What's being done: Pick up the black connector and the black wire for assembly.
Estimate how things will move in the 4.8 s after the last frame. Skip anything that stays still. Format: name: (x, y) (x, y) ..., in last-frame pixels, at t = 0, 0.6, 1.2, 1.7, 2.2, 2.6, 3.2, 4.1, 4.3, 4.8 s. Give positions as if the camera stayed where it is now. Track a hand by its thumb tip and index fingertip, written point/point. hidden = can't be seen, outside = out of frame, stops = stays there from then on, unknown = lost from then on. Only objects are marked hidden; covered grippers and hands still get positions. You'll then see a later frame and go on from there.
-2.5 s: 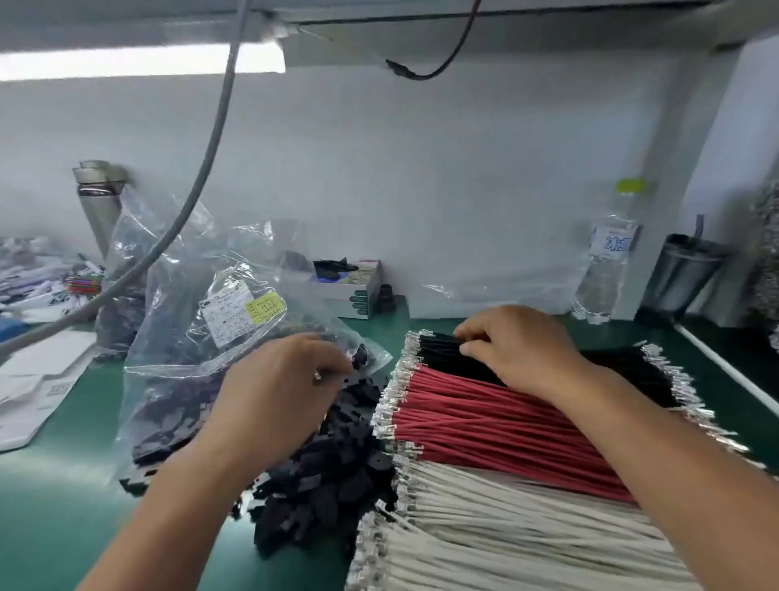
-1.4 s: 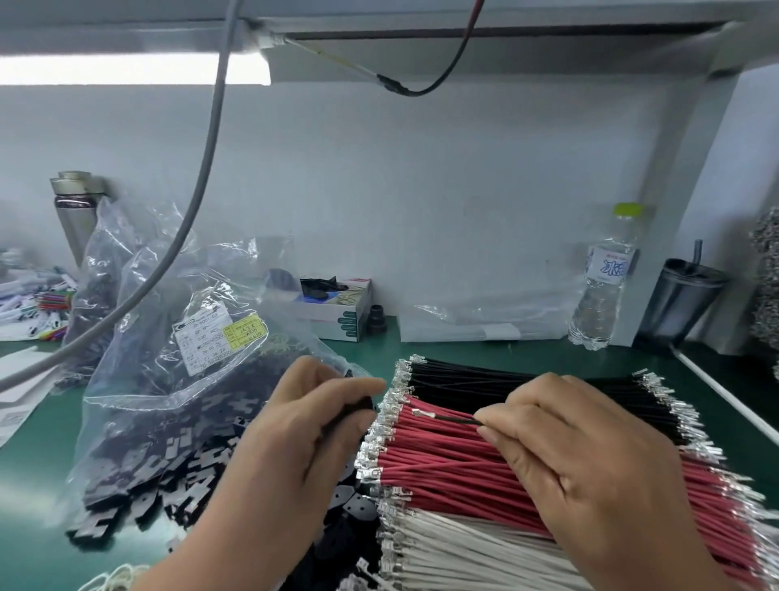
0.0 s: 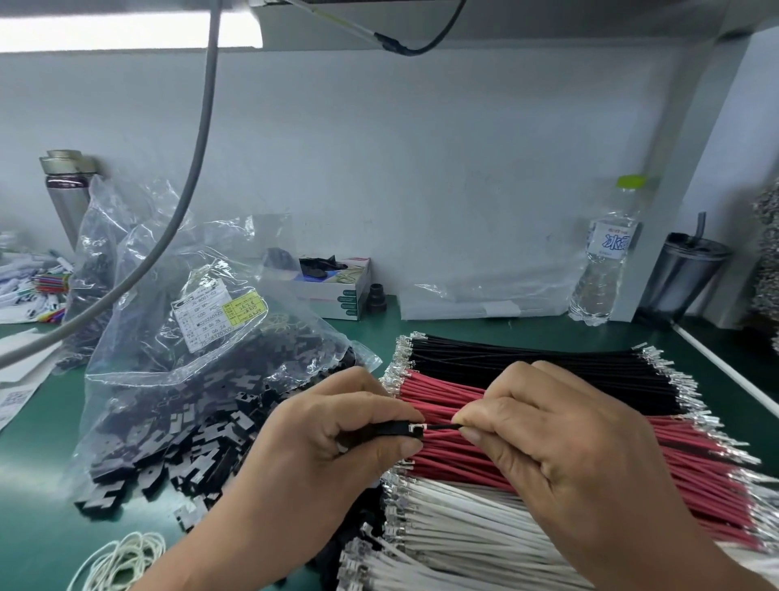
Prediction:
black plastic connector: (387, 430) (393, 430) (403, 425) (392, 399) (356, 366) (392, 392) (402, 416) (416, 431) (410, 431) (417, 443)
black wire: (446, 426) (438, 429) (445, 422) (450, 389) (501, 323) (485, 357) (450, 406) (525, 444) (524, 447) (519, 458)
red wire: hidden hidden hidden hidden (434, 388) (438, 401) (449, 427) (451, 433) (449, 435) (450, 449)
left hand: (418, 445)/(427, 418) (428, 452)/(430, 423) (423, 446)/(431, 425) (406, 422)/(414, 391) (353, 378)/(366, 356) (383, 403)/(403, 382) (393, 420)/(415, 405) (429, 459)/(442, 420) (425, 449)/(435, 436) (439, 458)/(440, 452)
right hand: (467, 413)/(460, 419) (454, 414)/(449, 425) (462, 411)/(457, 415) (488, 374)/(485, 374) (438, 396)/(437, 392) (455, 409)/(444, 413) (461, 423)/(463, 439) (463, 428)/(468, 440) (461, 429)/(466, 447) (457, 443)/(466, 463)

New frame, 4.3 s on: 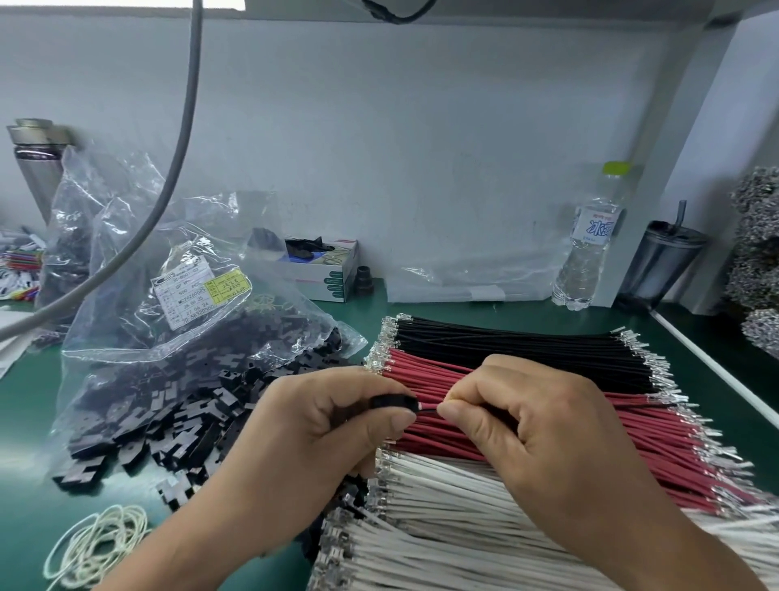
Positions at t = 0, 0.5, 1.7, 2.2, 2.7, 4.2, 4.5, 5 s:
black plastic connector: (392, 403) (399, 415) (377, 396) (380, 395) (393, 415) hidden hidden hidden
black wire: (502, 418) (498, 428) hidden hidden (534, 425) outside outside outside
red wire: (430, 407) (431, 420) (436, 397) hidden hidden outside outside outside
white wire: hidden hidden (444, 427) (447, 401) (445, 417) outside outside outside
black plastic connector: hidden hidden hidden hidden hidden hidden (275, 387) (282, 369)
left hand: (407, 420)/(416, 408) (420, 429)/(421, 424) (391, 418)/(400, 385) (395, 420)/(404, 387) (409, 434)/(419, 411) (272, 406)/(276, 381) (277, 398)/(276, 382) (289, 377)/(292, 369)
right hand: (441, 401)/(447, 419) (438, 415)/(446, 434) (451, 443)/(447, 429) (462, 412)/(465, 423) (442, 426)/(454, 429) outside outside (441, 343)/(437, 324)

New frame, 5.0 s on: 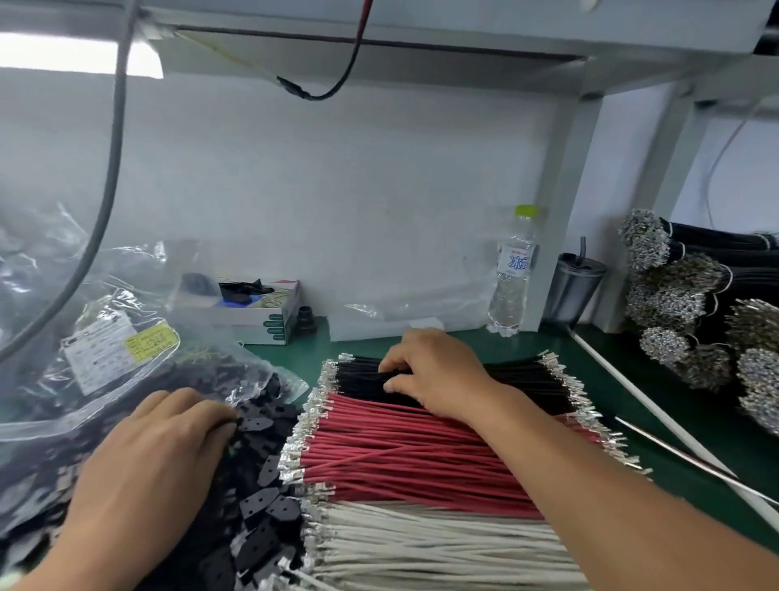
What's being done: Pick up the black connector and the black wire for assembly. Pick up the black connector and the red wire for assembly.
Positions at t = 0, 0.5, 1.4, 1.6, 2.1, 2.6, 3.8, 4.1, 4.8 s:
black plastic connector: (215, 425) (222, 400) (250, 391) (273, 398) (302, 424) (312, 434) (313, 449) (307, 451) (315, 451)
black wire: (377, 372) (381, 359) (365, 398) (382, 407) (359, 422) (362, 434) (356, 443) (348, 451) (351, 448)
left hand: (222, 434)/(225, 424) (220, 396)/(230, 365) (244, 410)/(243, 368) (272, 439)/(271, 387) (312, 458)/(310, 417) (317, 466)/(322, 420) (322, 473)/(320, 430) (321, 472)/(314, 428) (324, 477)/(323, 435)
right hand: (380, 382)/(376, 363) (389, 367)/(399, 358) (394, 402)/(384, 391) (403, 410)/(393, 396) (382, 417)/(371, 418) (379, 429)/(372, 431) (370, 440)/(369, 443) (361, 446)/(362, 449) (361, 442)/(364, 447)

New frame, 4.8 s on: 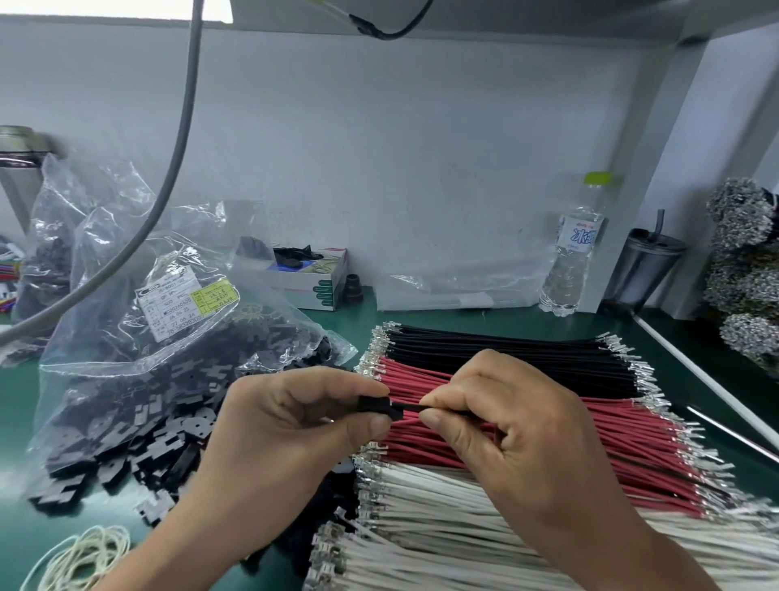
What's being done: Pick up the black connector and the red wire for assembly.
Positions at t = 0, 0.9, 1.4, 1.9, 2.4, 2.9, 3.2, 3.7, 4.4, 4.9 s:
black plastic connector: (379, 407) (377, 414) (344, 365) (345, 362) (365, 379) (366, 392) (366, 394) (371, 408) (355, 394) (362, 391)
black wire: (414, 408) (406, 412) (392, 347) (397, 351) (408, 371) hidden hidden hidden (489, 395) (439, 400)
red wire: hidden hidden (400, 382) (407, 366) (410, 379) (402, 395) (401, 390) (403, 405) (495, 391) (427, 393)
white wire: hidden hidden hidden hidden hidden hidden hidden hidden (415, 494) (445, 386)
left hand: (387, 433)/(386, 392) (386, 440)/(388, 397) (349, 383)/(346, 354) (334, 371)/(340, 344) (358, 379)/(366, 367) (371, 393)/(372, 386) (390, 426)/(393, 365) (395, 431)/(403, 400) (376, 414)/(379, 382) (378, 411)/(387, 386)
right hand: (425, 402)/(425, 409) (411, 405)/(416, 415) (402, 396)/(398, 377) (430, 374)/(418, 369) (430, 376)/(421, 377) (427, 391)/(421, 388) (422, 385)/(414, 386) (422, 394)/(421, 405) (397, 498)/(387, 461) (474, 385)/(458, 401)

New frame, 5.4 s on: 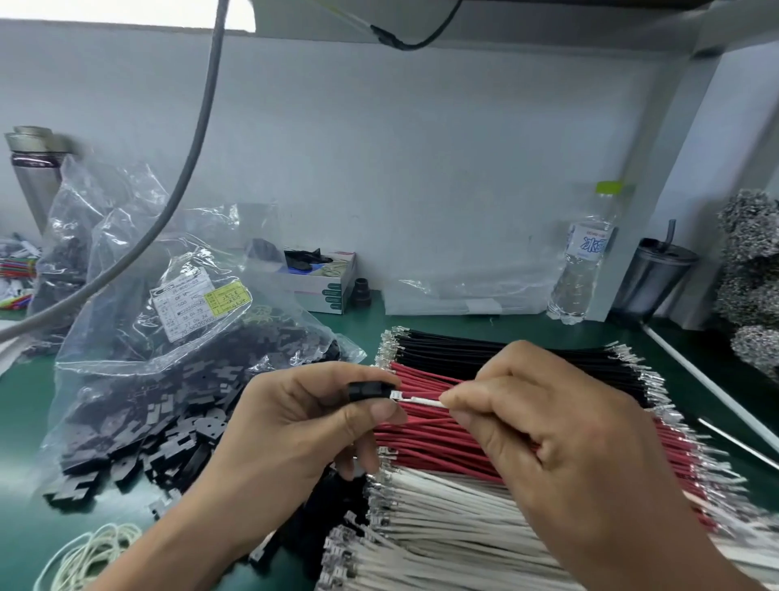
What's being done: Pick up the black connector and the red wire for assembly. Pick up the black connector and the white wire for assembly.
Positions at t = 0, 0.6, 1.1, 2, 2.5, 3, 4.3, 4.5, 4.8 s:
black plastic connector: (370, 391) (380, 399) (381, 403) (382, 412) (600, 387) (720, 373) (690, 405) stops
black wire: (453, 411) (448, 416) (437, 413) (427, 423) (485, 376) outside (777, 439) stops
red wire: hidden hidden hidden hidden (494, 377) outside outside stops
white wire: (428, 402) (455, 406) (441, 400) (428, 414) (503, 371) outside (777, 437) stops
black plastic connector: hidden hidden hidden hidden hidden hidden (313, 374) (318, 358) (321, 348)
black wire: hidden hidden hidden hidden hidden hidden (433, 339) (439, 345) (448, 277)
left hand: (388, 416)/(397, 387) (392, 422)/(408, 393) (398, 428)/(410, 394) (411, 431)/(411, 405) unknown
right hand: (456, 405)/(445, 405) (468, 392)/(452, 402) (453, 398)/(450, 412) (440, 399)/(442, 414) (464, 387)/(453, 366) outside (440, 340)/(439, 332) (445, 351)/(447, 354) (471, 278)/(461, 277)

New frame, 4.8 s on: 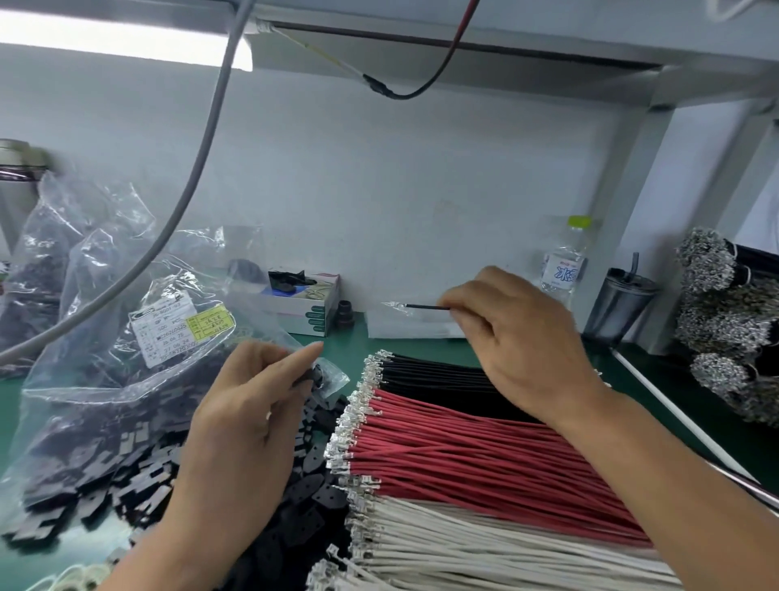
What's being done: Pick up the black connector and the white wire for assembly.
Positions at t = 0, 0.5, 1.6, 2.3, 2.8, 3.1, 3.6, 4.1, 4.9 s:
black plastic connector: (307, 375) (353, 416) (381, 446) (392, 446) (370, 418) (352, 401) (371, 407) (371, 415) (379, 432)
black wire: (432, 307) (407, 410) (409, 442) (420, 440) (435, 404) (441, 386) (416, 397) hidden hidden
red wire: hidden hidden hidden hidden (408, 449) (402, 427) (421, 419) (426, 416) (427, 438)
left hand: (301, 391)/(317, 350) (364, 436)/(362, 405) (397, 470)/(394, 432) (402, 474)/(413, 449) (391, 439)/(388, 406) (373, 426)/(370, 389) (382, 422)/(370, 397) (376, 420)/(377, 409) (383, 431)/(386, 423)
right hand: (453, 309)/(444, 307) (436, 411)/(418, 395) (414, 440)/(412, 438) (424, 426)/(428, 431) (415, 469)/(421, 472) (439, 438)/(412, 424) (442, 419)/(440, 429) (446, 421)/(449, 435) (445, 437)/(459, 456)

